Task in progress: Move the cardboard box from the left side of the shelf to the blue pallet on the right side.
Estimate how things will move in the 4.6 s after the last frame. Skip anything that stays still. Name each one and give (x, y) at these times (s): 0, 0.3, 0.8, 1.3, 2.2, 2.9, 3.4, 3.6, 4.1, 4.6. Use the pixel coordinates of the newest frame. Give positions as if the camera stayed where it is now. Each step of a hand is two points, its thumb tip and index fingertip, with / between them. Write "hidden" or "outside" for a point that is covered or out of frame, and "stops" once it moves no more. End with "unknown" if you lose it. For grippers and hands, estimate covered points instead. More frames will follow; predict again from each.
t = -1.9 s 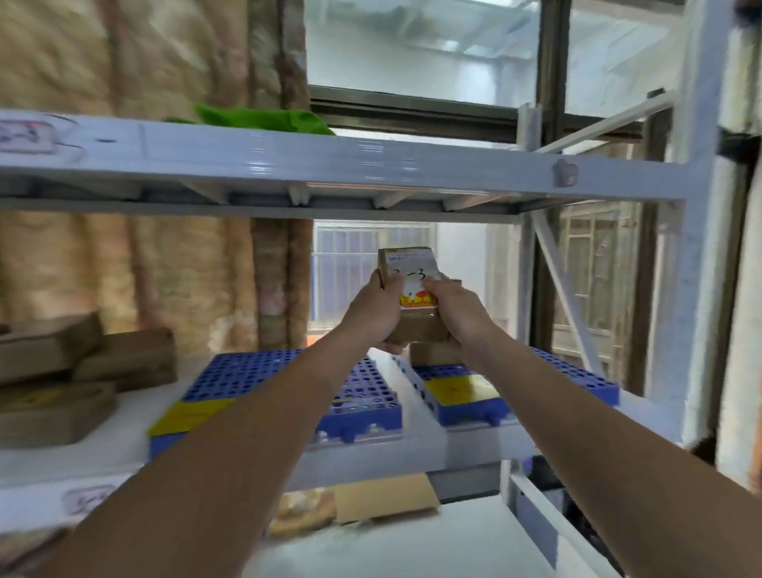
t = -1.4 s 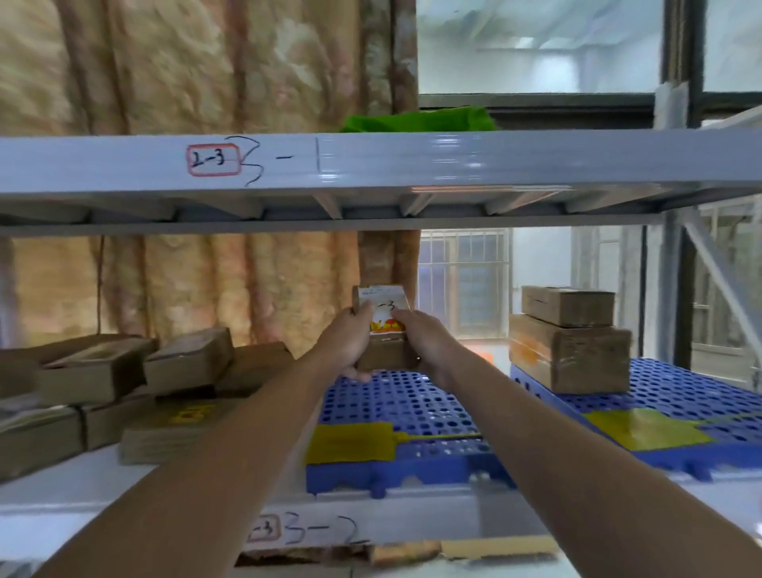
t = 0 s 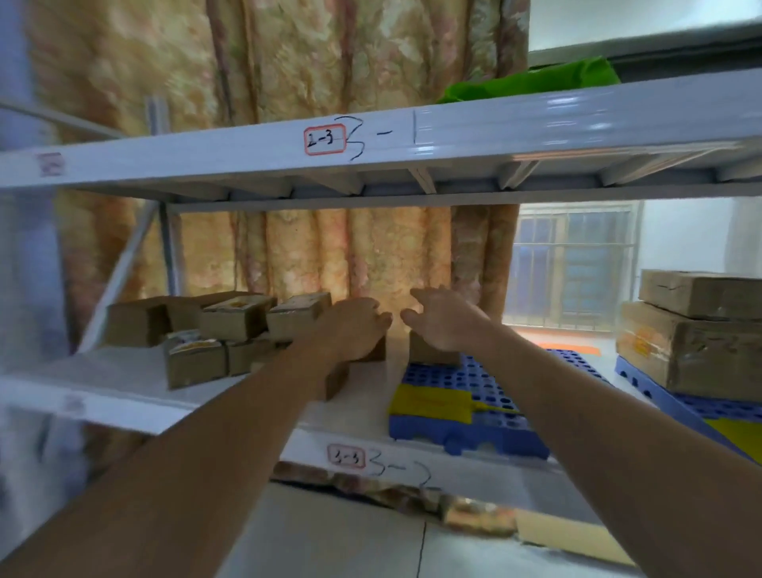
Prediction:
plain cardboard box with marker scribble: (137, 323) (137, 323) (137, 323) (137, 323) (137, 323) (134, 321) (113, 288) (119, 280) (193, 301) (353, 492)
left hand: (388, 307)/(382, 318) (268, 366)/(255, 373) outside outside (65, 305)/(65, 302) (98, 291)/(114, 313) (66, 266)/(75, 275) (67, 255)/(95, 260) (137, 266)/(166, 273) (285, 424)/(311, 429)
right hand: (404, 306)/(415, 295) (287, 355)/(296, 344) (34, 446)/(81, 404) outside/(16, 403) (87, 311)/(120, 303) (121, 304)/(130, 320) (85, 257)/(116, 278) (85, 256)/(114, 266) (161, 278)/(181, 284) (312, 488)/(328, 477)

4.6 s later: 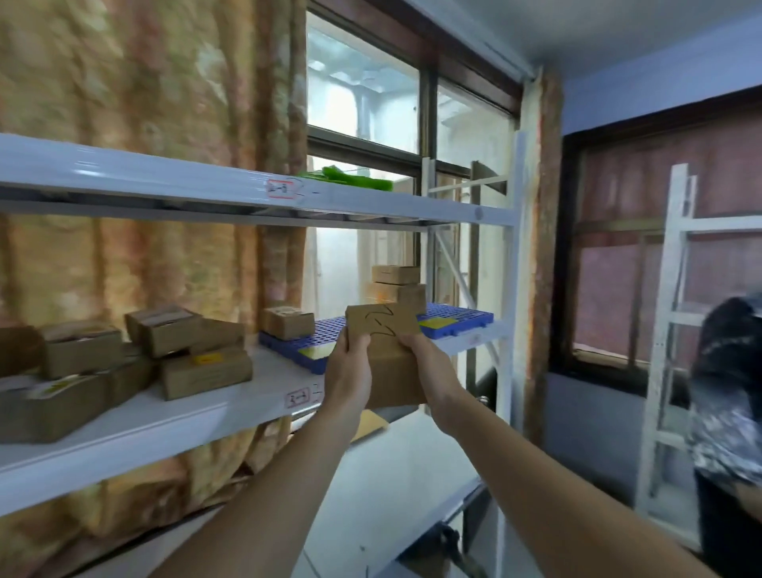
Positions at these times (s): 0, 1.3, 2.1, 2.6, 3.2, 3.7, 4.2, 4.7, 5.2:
plain cardboard box with marker scribble: (387, 353) (498, 312) (467, 278) (455, 278) (449, 285) (447, 293) (448, 293) (439, 293) (432, 294)
left hand: (361, 335)/(371, 333) (484, 297)/(488, 296) (459, 268)/(448, 273) (452, 267)/(438, 273) (448, 267)/(427, 271) (442, 280)/(427, 279) (444, 284)/(439, 287) (437, 294)/(434, 303) (436, 295)/(431, 302)
right hand: (403, 336)/(392, 341) (510, 302)/(500, 306) (479, 269)/(469, 273) (461, 268)/(451, 274) (447, 276)/(442, 285) (443, 282)/(438, 292) (438, 280)/(432, 292) (433, 279)/(427, 292) (428, 275)/(422, 292)

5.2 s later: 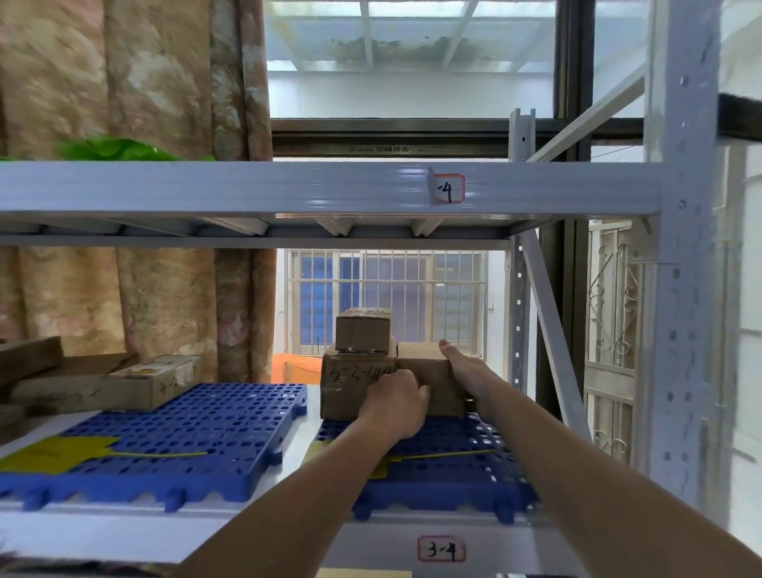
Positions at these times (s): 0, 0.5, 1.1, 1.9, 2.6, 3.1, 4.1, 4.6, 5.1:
left hand: (426, 384)/(420, 396) (382, 380)/(360, 400) (43, 503)/(52, 466) outside outside outside outside outside outside
right hand: (439, 337)/(442, 368) (423, 364)/(442, 350) (98, 491)/(169, 446) outside outside outside outside outside outside

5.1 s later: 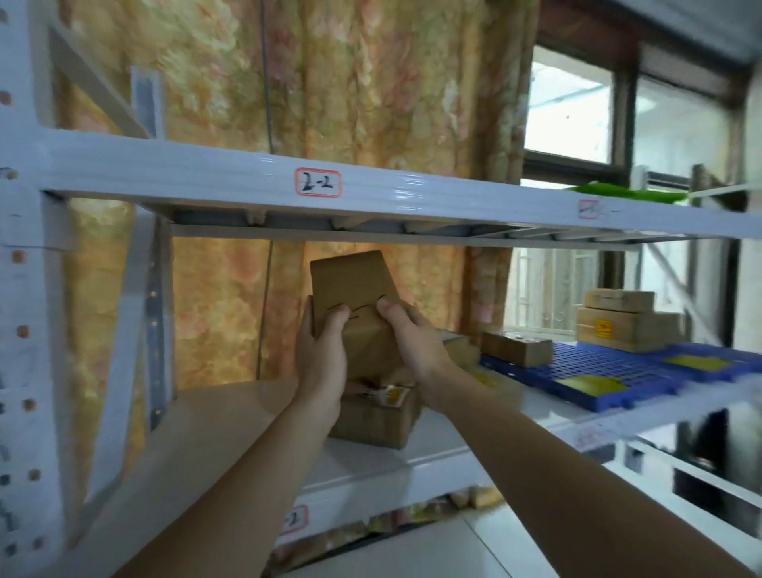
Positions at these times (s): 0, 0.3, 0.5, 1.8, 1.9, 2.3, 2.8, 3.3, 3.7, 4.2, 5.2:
larger plain cardboard box: (357, 313) (504, 329) (627, 356) (601, 319) (592, 318) (564, 327) (555, 339) (563, 339) (554, 337) stops
left hand: (343, 308)/(327, 291) (499, 319)/(464, 297) (637, 345)/(608, 320) (605, 300)/(576, 296) (601, 301)/(576, 301) (602, 299)/(560, 313) (580, 311)/(546, 322) (576, 308)/(548, 313) (586, 325)/(553, 320) (625, 409)/(573, 393) (450, 432)/(395, 425)
right hand: (378, 296)/(389, 301) (537, 316)/(530, 314) (674, 349)/(650, 350) (637, 298)/(621, 311) (626, 295)/(603, 309) (591, 301)/(573, 322) (586, 309)/(570, 331) (597, 298)/(581, 319) (608, 322)/(589, 304) (631, 396)/(582, 366) (466, 407)/(438, 384)

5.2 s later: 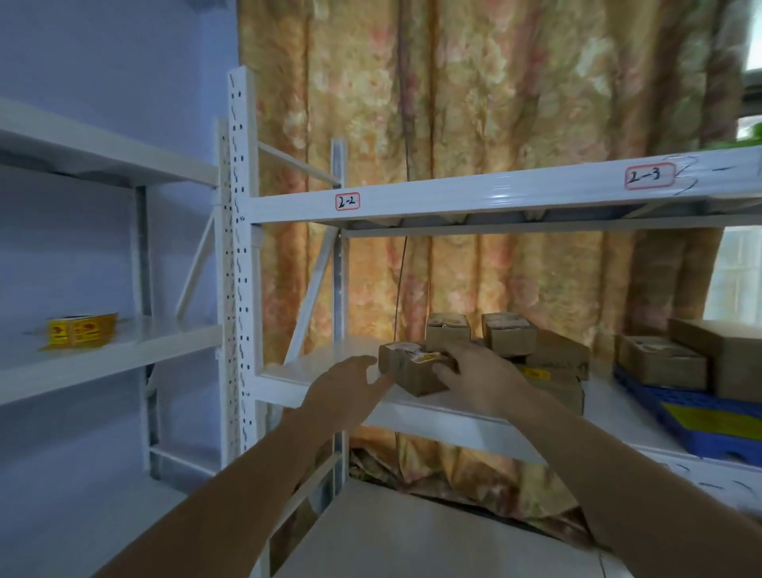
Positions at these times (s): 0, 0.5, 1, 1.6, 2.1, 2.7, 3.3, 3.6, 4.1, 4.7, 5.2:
small cardboard box with yellow-edged label: (448, 331) (448, 331) (445, 330) (505, 304) outside outside outside outside outside outside outside
left hand: (395, 369)/(381, 360) (425, 303)/(410, 305) (442, 307)/(440, 334) (492, 294)/(494, 272) outside outside outside outside outside outside outside
right hand: (434, 363)/(438, 347) (446, 304)/(465, 300) (442, 310)/(451, 325) (510, 296)/(515, 291) outside outside outside outside outside outside outside

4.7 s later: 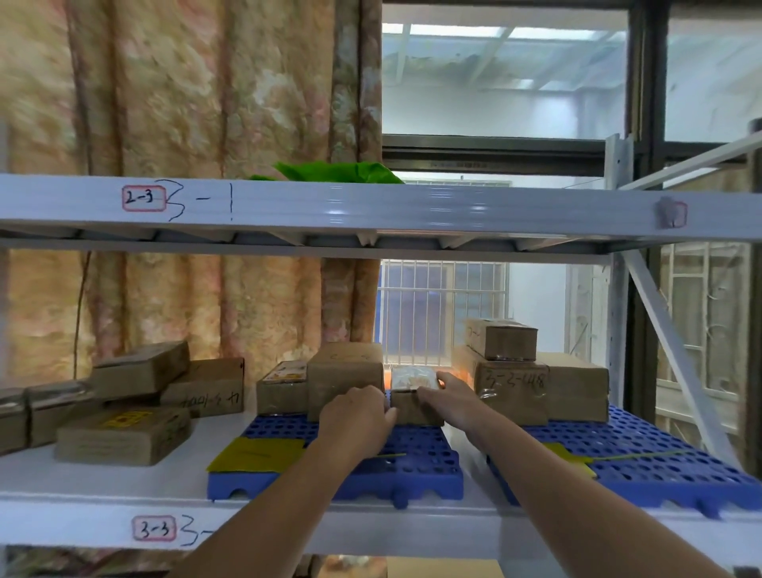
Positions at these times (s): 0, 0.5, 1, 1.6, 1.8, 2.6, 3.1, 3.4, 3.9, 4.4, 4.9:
small cardboard box with white label marked 4-4: (139, 368) (139, 368) (139, 368) (139, 368) (139, 368) (139, 368) (139, 368) (143, 370) (141, 331) (179, 344) (286, 382)
left hand: (396, 405)/(383, 418) (396, 407)/(386, 422) (395, 410)/(385, 424) (197, 508)/(195, 483) (18, 550)/(30, 489) outside (47, 352)/(55, 339) (114, 343)/(117, 347) (117, 330)/(119, 321) (152, 346)/(169, 324) (263, 381)/(270, 346)
right hand: (418, 392)/(426, 381) (411, 392)/(428, 377) (410, 402)/(430, 384) (234, 494)/(275, 444) (94, 538)/(161, 465) outside (99, 336)/(149, 323) (125, 344)/(159, 360) (119, 321)/(154, 321) (159, 343)/(169, 330) (268, 385)/(285, 377)

